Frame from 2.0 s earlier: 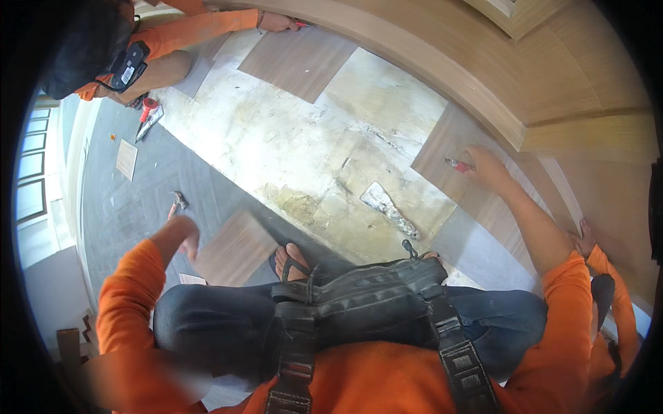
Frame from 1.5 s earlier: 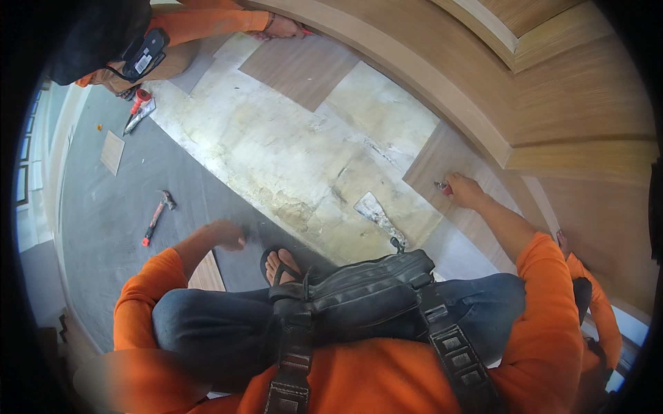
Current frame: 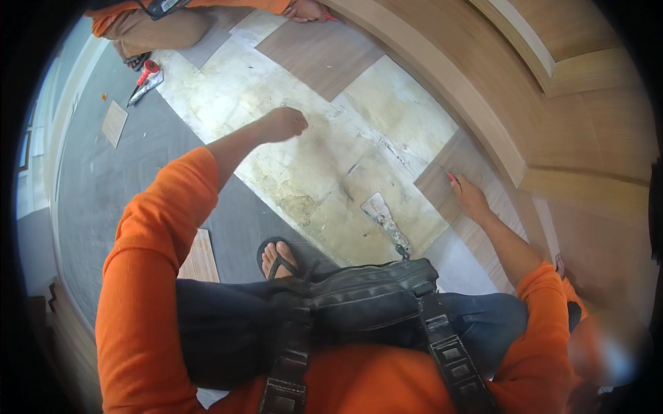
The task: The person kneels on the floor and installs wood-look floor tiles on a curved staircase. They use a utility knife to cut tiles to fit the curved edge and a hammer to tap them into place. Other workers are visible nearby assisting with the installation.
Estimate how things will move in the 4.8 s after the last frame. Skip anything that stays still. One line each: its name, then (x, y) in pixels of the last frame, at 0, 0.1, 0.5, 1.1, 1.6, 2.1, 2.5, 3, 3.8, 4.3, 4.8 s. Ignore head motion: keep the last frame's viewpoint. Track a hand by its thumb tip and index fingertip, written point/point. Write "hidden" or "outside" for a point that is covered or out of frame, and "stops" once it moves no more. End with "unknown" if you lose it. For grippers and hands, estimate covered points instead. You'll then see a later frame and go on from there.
red utility knife: (453, 179) (458, 182) (469, 176) (454, 155) (446, 156) (448, 159) (417, 88) (371, 32) hidden hidden hidden
left hand: (304, 130)/(302, 129) (303, 142)/(302, 141) (251, 145)/(253, 145) (303, 110)/(301, 118) (318, 50)/(321, 58) (306, 48)/(305, 53) (348, 40)/(329, 45) (345, 58)/(327, 56) (348, 51)/(327, 49) (341, 58)/(324, 58) (345, 56)/(328, 58)
right hand: (453, 182)/(453, 177) (457, 184)/(457, 180) (472, 182)/(475, 180) (456, 157)/(458, 155) (446, 162)/(450, 157) (449, 168)/(453, 160) (421, 96)/(425, 90) (378, 35)/(370, 19) (383, 38)/(370, 21) (381, 40)/(364, 25) (390, 45)/(376, 29)

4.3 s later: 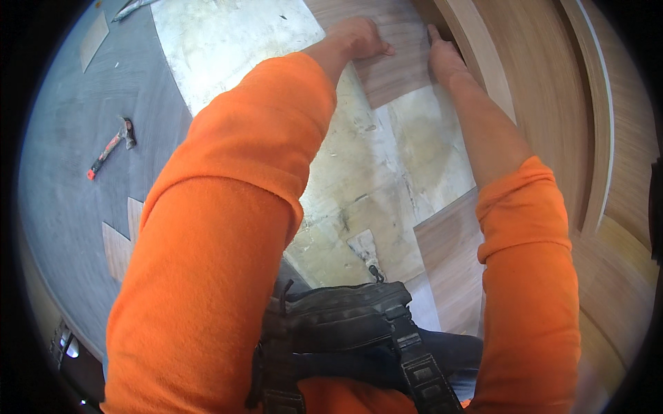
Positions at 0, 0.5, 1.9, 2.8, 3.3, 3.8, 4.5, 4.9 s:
red utility knife: hidden hidden (457, 90) hidden hidden (466, 146) stops
wood-look tile piece: (396, 75) (396, 75) (396, 75) (397, 80) (428, 81) (423, 75) (431, 91) (332, 140)
left hand: (392, 51)/(368, 38) (398, 52)/(372, 41) (398, 51)/(368, 33) (398, 51)/(386, 39) (410, 46)/(402, 42) (410, 49)/(395, 38) (425, 60)/(416, 54) (331, 143)/(320, 131)
right hand: (442, 50)/(431, 24) (450, 62)/(443, 35) (466, 107)/(459, 79) (394, 20)/(402, 29) (405, 29)/(410, 41) (411, 90)/(393, 96) (422, 35)/(424, 49) (354, 113)/(342, 131)

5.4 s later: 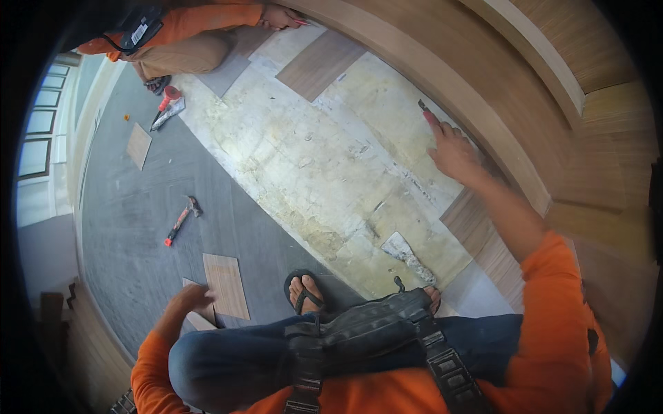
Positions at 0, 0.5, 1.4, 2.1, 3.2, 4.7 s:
red utility knife: (430, 117) (438, 223) (492, 277) (517, 269) (493, 163) (495, 163)
wood-look tile piece: (466, 219) (466, 219) (466, 219) (478, 207) stops
left hand: (213, 300)/(207, 293) (322, 207)/(331, 174) (441, 221)/(418, 190) (457, 202)/(445, 198) (471, 193)/(449, 194) (463, 205)/(449, 203)
right hand: (435, 147)/(434, 121) (449, 240)/(438, 221) (486, 273)/(490, 269) (507, 255)/(508, 251) (495, 163)/(502, 149) (502, 162)/(508, 150)

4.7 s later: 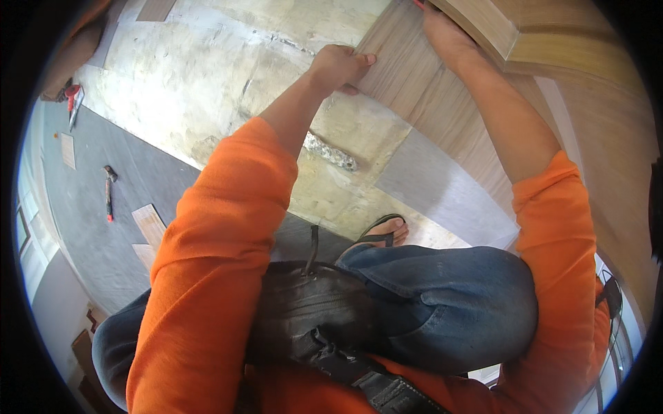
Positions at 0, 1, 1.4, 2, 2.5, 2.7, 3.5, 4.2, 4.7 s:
red utility knife: (420, 4) (463, 37) (477, 52) (417, 2) (432, 13) (457, 34) hidden hidden hidden
wood-look tile piece: (397, 57) (401, 55) (399, 55) (401, 55) (401, 56) (402, 55) (397, 53) (410, 69) (407, 78)
left hand: (377, 57)/(363, 63) (381, 56)/(353, 51) (372, 52)/(360, 60) (380, 57)/(357, 56) (375, 54)/(357, 54) (375, 54)/(354, 51) (398, 42)/(382, 43) (411, 38)/(395, 42) (405, 46)/(393, 50)
right hand: (430, 3)/outside (496, 46)/(485, 34) (480, 69)/(482, 63) (424, 4)/outside (436, 13)/outside (455, 34)/(459, 19) (421, 48)/(438, 54) (402, 6)/(402, 4) (391, 19)/(399, 23)

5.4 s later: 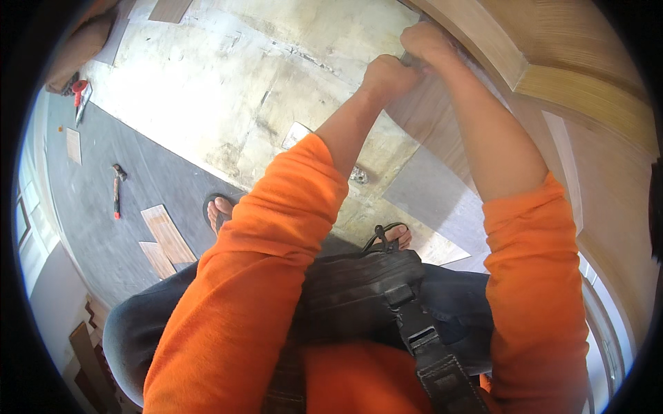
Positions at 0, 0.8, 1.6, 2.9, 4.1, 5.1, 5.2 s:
red utility knife: hidden hidden (502, 163) (544, 167) (476, 146) (509, 168) (507, 165)
wood-look tile piece: (416, 98) (432, 87) (459, 132) hidden hidden hidden hidden
wood-look tile piece: (453, 115) (453, 115) (453, 115) (453, 115) (453, 115) (483, 111) (470, 115)
left hand: (417, 71)/(402, 75) (420, 75)/(405, 82) (468, 146)/(451, 131) (157, 143)/(162, 132) (423, 149)/(412, 109) (466, 91)/(460, 94) (450, 104)/(444, 105)
right hand: (413, 43)/(415, 51) (440, 84)/(442, 94) (477, 167)/(462, 163) (529, 148)/(530, 149) (473, 148)/(473, 149) (514, 150)/(510, 151) (500, 157)/(499, 158)

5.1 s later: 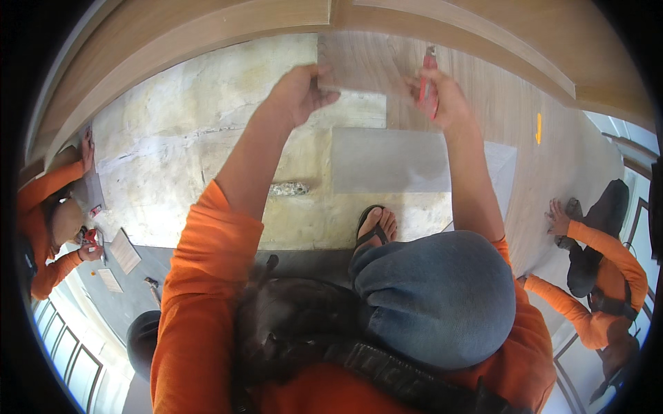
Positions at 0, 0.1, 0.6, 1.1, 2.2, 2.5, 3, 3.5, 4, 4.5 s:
red utility knife: (428, 88) (432, 86) (416, 80) (433, 91) (340, 30) hidden hidden hidden hidden (408, 42)
wood-look tile piece: (357, 64) (358, 75) (351, 87) (354, 79) stops
left hand: (324, 64)/(329, 69) (327, 84)/(332, 87) (334, 106)/(331, 113) (346, 101)/(337, 101) (343, 78)/(334, 83) (341, 76)/(333, 84) (342, 77)/(328, 83) (342, 75)/(328, 81) (340, 74)/(326, 82) (339, 79)/(325, 86)
right hand: (419, 68)/(418, 72) (421, 85)/(424, 87) (415, 87)/(424, 79) (432, 89)/(439, 86) (361, 34)/(333, 24) (362, 33)/(331, 24) (358, 29)/(327, 25) (384, 31)/(355, 25) (416, 41)/(387, 27) (432, 51)/(406, 34)

